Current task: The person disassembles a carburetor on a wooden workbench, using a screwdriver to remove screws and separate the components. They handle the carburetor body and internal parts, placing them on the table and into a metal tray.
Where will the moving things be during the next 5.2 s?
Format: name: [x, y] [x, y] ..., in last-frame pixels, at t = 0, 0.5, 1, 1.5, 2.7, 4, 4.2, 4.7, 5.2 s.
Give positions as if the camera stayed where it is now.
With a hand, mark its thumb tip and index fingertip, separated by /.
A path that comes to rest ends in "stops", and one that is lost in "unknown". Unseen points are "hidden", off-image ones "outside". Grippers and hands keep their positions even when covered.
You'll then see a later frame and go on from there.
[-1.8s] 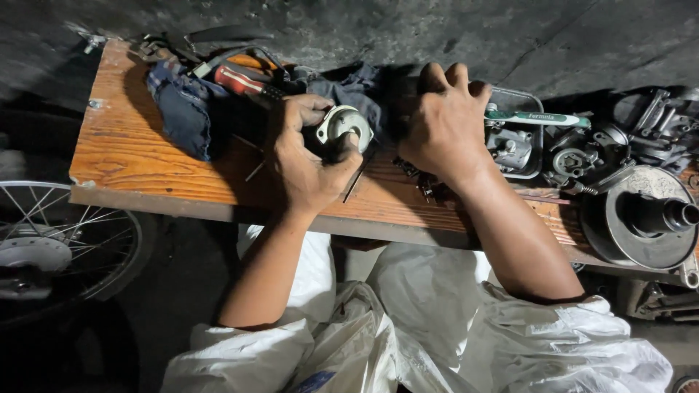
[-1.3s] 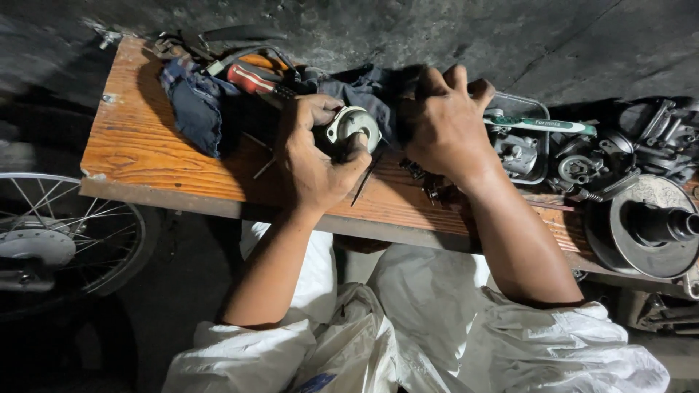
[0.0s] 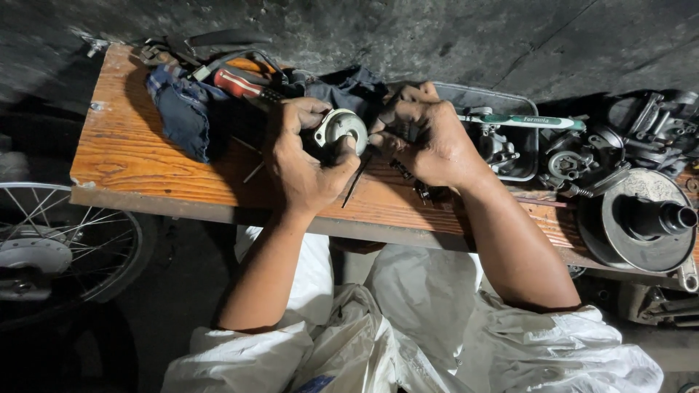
stars-and-stripes screwdriver: [241, 85] [241, 85] [241, 85] [241, 85] [241, 85] [243, 86] [253, 76] [293, 56] [414, 58]
carburetor with round metal cap: [340, 135] [338, 134] [337, 134] [321, 133] [319, 138] [322, 143] [332, 143] [331, 139] [342, 137]
left hand: [348, 140]/[325, 123] [345, 139]/[322, 123] [348, 139]/[323, 124] [336, 141]/[308, 111] [335, 145]/[300, 117] [338, 148]/[305, 139] [347, 155]/[313, 143] [346, 154]/[320, 120] [356, 149]/[329, 112]
right hand: [370, 138]/[385, 138] [380, 145]/[387, 137] [376, 141]/[386, 139] [338, 106]/[341, 102] [292, 90]/[317, 74] [254, 109]/[290, 81] [249, 103]/[290, 66] [311, 62]/[310, 26] [428, 53]/[457, 19]

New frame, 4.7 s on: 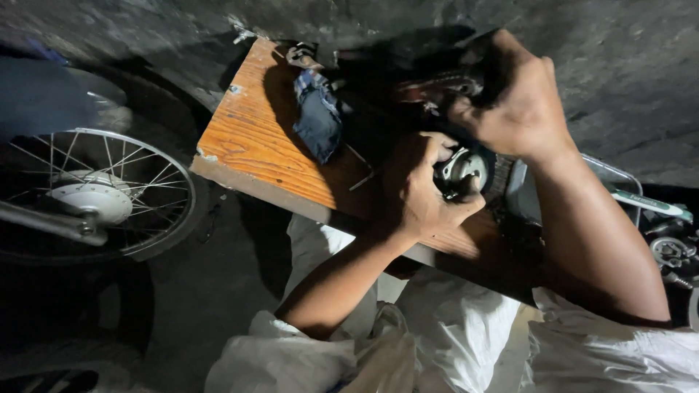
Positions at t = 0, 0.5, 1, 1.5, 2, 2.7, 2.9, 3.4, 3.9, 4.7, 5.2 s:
stars-and-stripes screwdriver: [439, 88] [571, 120] [649, 176] [646, 188] [647, 183] [648, 184] [648, 192] [647, 202] [651, 196] stops
carburetor with round metal cap: [462, 172] [466, 172] [483, 171] [478, 170] [481, 170] [483, 171] [481, 170] [484, 177] [483, 173] stops
left hand: [472, 190]/[456, 153] [477, 186]/[459, 146] [499, 180]/[469, 155] [484, 179]/[464, 158] [489, 178]/[467, 159] [489, 180]/[466, 160] [487, 179]/[466, 158] [493, 190]/[477, 164] [490, 184]/[470, 161] [491, 182]/[470, 159] [486, 181]/[472, 154]
right hand: [462, 99]/[472, 68] [593, 121]/[625, 96] outside [691, 211]/outside [692, 201]/[698, 161] [689, 202]/outside [673, 216]/outside [677, 233]/outside [675, 219]/outside [661, 209]/outside [676, 217]/outside

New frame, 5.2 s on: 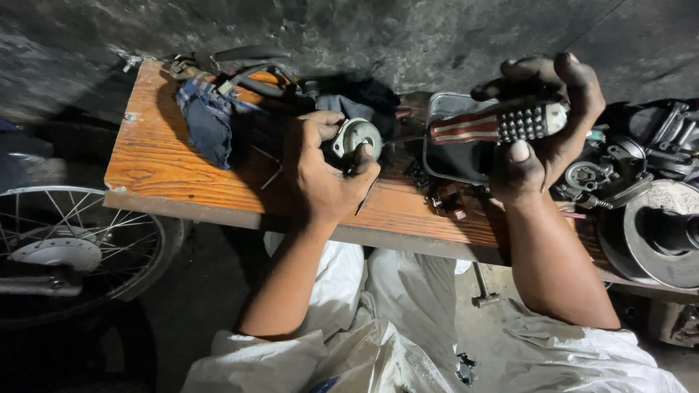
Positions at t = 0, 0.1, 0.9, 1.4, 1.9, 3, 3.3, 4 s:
right hand: [522, 145]/[569, 64] [515, 136]/[563, 69] [502, 143]/[554, 89] [497, 136]/[567, 63] [499, 133]/[567, 64] [491, 142]/[559, 84] [506, 141]/[570, 70] [491, 146]/[553, 94]

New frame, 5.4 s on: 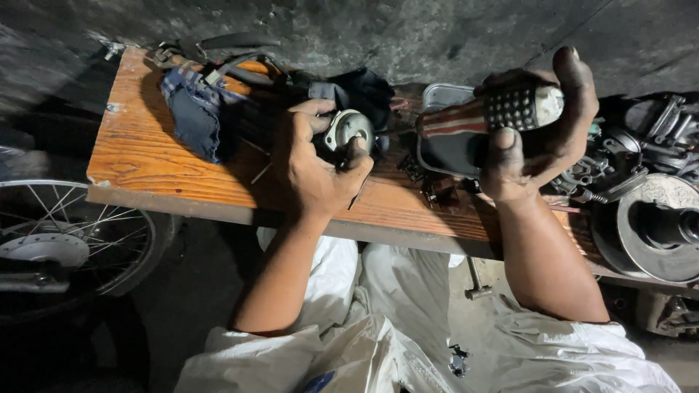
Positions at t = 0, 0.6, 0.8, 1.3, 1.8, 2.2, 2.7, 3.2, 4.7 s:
right hand: [505, 131]/[568, 55] [488, 132]/[550, 70] [510, 125]/[551, 59] [500, 121]/[559, 58] [490, 131]/[548, 78] [494, 135]/[561, 69] [505, 139]/[557, 65] [505, 145]/[560, 65] [503, 128]/[549, 69]

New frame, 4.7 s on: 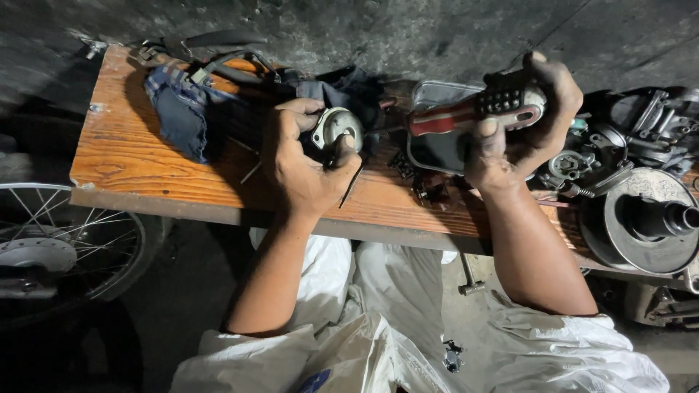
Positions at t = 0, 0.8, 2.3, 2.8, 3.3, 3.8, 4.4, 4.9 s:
stars-and-stripes screwdriver: [467, 114] [465, 120] [485, 93] [466, 97] [521, 88] [541, 79] [537, 81] [525, 89]
carburetor with round metal cap: [335, 133] [336, 133] [341, 137] [351, 143] [337, 148] stops
left hand: [347, 142]/[318, 121] [347, 142]/[317, 127] [352, 143]/[325, 110] [370, 138]/[349, 102] [376, 102]/[374, 106] [370, 90]/[387, 99] [355, 97]/[364, 103] [394, 70]/[399, 63]
right hand: [492, 123]/[536, 65] [477, 132]/[529, 86] [494, 107]/[555, 68] [463, 113]/[524, 69] [520, 94]/[590, 68] [544, 79]/[612, 57] [532, 81]/[600, 54] [520, 90]/[586, 59]

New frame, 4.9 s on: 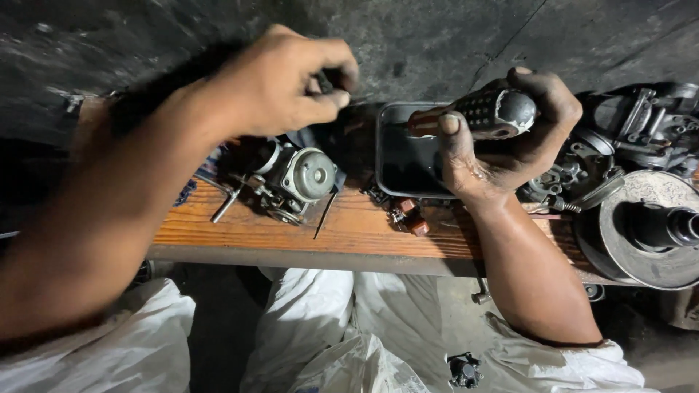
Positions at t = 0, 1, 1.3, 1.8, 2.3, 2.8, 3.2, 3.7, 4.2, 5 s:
stars-and-stripes screwdriver: [464, 117] [410, 155] [406, 156] [440, 148] [423, 150] [404, 150] [399, 160] [400, 159] [395, 176] [421, 133]
left hand: [341, 101]/[346, 92] [278, 169]/[282, 184] [279, 168]/[285, 186] [288, 190]/[293, 173] [288, 189]/[283, 178] [286, 193]/[279, 182] [284, 192]/[279, 181] [283, 191]/[281, 180] [283, 195]/[283, 179] [305, 189]/[296, 160]
right hand: [457, 119]/[525, 79] [388, 175]/[433, 125] [382, 172]/[426, 124] [441, 165]/[502, 109] [452, 165]/[493, 101] [429, 170]/[469, 100] [422, 181]/[470, 108] [422, 179]/[469, 108] [433, 195]/[475, 137] [455, 125]/[471, 92]

